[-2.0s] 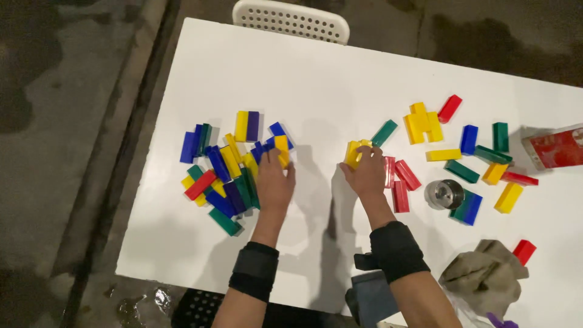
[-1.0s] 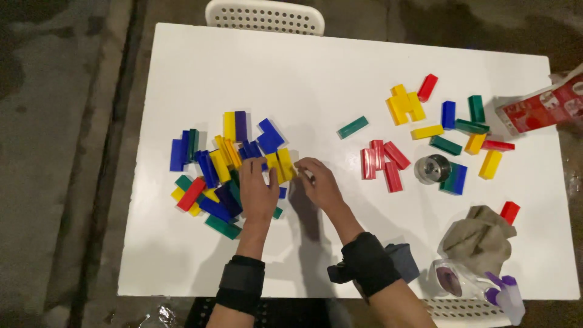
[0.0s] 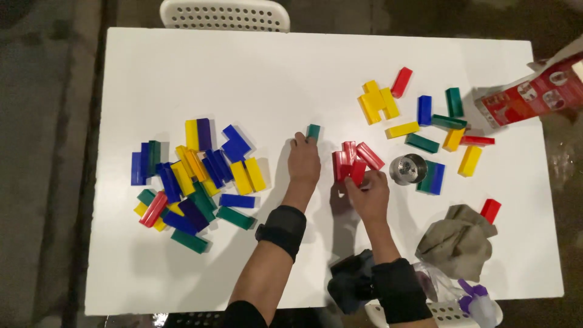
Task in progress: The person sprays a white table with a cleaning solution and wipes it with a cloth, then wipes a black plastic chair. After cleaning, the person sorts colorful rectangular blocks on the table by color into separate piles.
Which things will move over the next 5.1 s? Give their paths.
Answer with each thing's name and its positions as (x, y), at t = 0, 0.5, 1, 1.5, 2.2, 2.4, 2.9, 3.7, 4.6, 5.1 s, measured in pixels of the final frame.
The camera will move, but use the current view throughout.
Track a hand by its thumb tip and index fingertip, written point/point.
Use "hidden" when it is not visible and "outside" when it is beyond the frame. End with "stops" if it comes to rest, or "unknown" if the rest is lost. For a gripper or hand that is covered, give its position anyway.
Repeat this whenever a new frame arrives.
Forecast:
green block: (312, 134) (262, 149) (203, 161) (195, 165) stops
bunch of red blocks: (349, 164) (336, 164) (294, 174) (297, 186) (239, 208) (225, 206) (216, 177) (216, 162) stops
red block: (369, 156) (353, 152) (339, 167) (339, 167) (339, 167) (339, 167) (339, 167) (318, 161) (349, 171) (354, 169)
yellow block: (369, 109) (369, 109) (369, 109) (369, 109) (369, 109) (369, 109) (369, 109) (369, 109) (360, 106) (329, 138)
left hand: (311, 154)/(312, 144) (271, 170)/(262, 169) (218, 179)/(206, 179) (205, 198)/(198, 197) (225, 213)/(221, 197) (210, 214)/(205, 198) (170, 197)/(153, 183) (228, 192)/(226, 190) (353, 131)/(369, 114) (329, 147)/(325, 137)
right hand: (348, 180)/(361, 181) (330, 178)/(341, 171) (291, 189)/(299, 178) (296, 200)/(306, 189) (241, 213)/(244, 207) (232, 211)/(236, 206) (219, 181)/(230, 177) (298, 172)/(308, 162) (346, 174)/(358, 172) (346, 175)/(360, 175)

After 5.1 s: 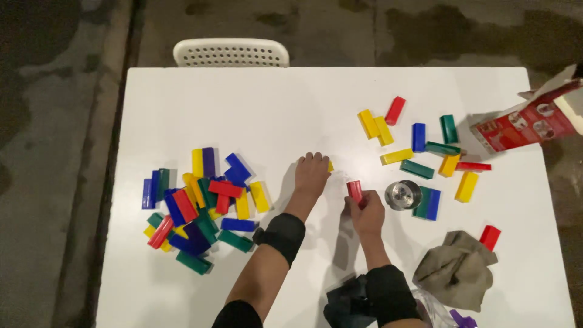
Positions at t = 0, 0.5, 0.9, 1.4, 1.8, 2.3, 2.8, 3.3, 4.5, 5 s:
red block: (355, 192) (278, 174) (235, 171) (265, 161) stops
yellow block: (329, 166) (213, 157) (198, 167) (211, 165) stops
yellow block: (368, 123) (368, 123) (368, 123) (368, 123) (364, 113) (337, 129) (208, 171) (197, 199) stops
yellow block: (383, 130) (383, 130) (383, 130) (383, 130) (377, 123) (372, 124) (259, 157) (231, 176) (256, 162) (256, 162)
yellow block: (396, 157) (396, 157) (396, 157) (396, 157) (396, 157) (396, 157) (396, 157) (396, 157) (393, 145) (370, 152)
green block: (417, 169) (417, 169) (417, 169) (417, 169) (417, 169) (417, 169) (417, 169) (417, 169) (406, 157) (413, 147)
left hand: (330, 173)/(325, 164) (226, 161)/(211, 157) (212, 172)/(193, 162) (327, 140)/(322, 134) (369, 122)/(359, 123) (341, 133)/(334, 136) (217, 182)/(212, 182) (191, 211)/(182, 212) (383, 158)/(383, 145) (360, 170)/(357, 161)
right hand: (347, 201)/(360, 200) (274, 183)/(283, 181) (238, 180)/(255, 167) (371, 144)/(380, 141) (379, 139)/(384, 140) (368, 139)/(378, 139) (263, 174)/(269, 169) (240, 193)/(246, 182) (406, 162)/(411, 152) (403, 151)/(421, 148)

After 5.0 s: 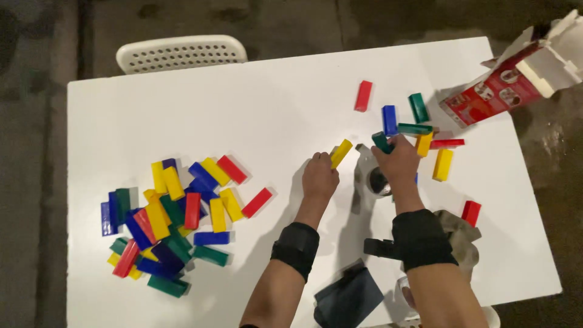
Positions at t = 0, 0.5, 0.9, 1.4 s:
yellow block: (340, 153) (235, 181) (143, 224) (152, 247)
green block: (383, 143) (306, 165) (227, 201) (183, 229)
left hand: (332, 172)/(327, 164) (244, 202)/(239, 201) (153, 242)/(147, 240) (144, 274)/(128, 270)
right hand: (373, 149)/(390, 144) (307, 171)/(312, 160) (228, 207)/(235, 194) (198, 240)/(205, 225)

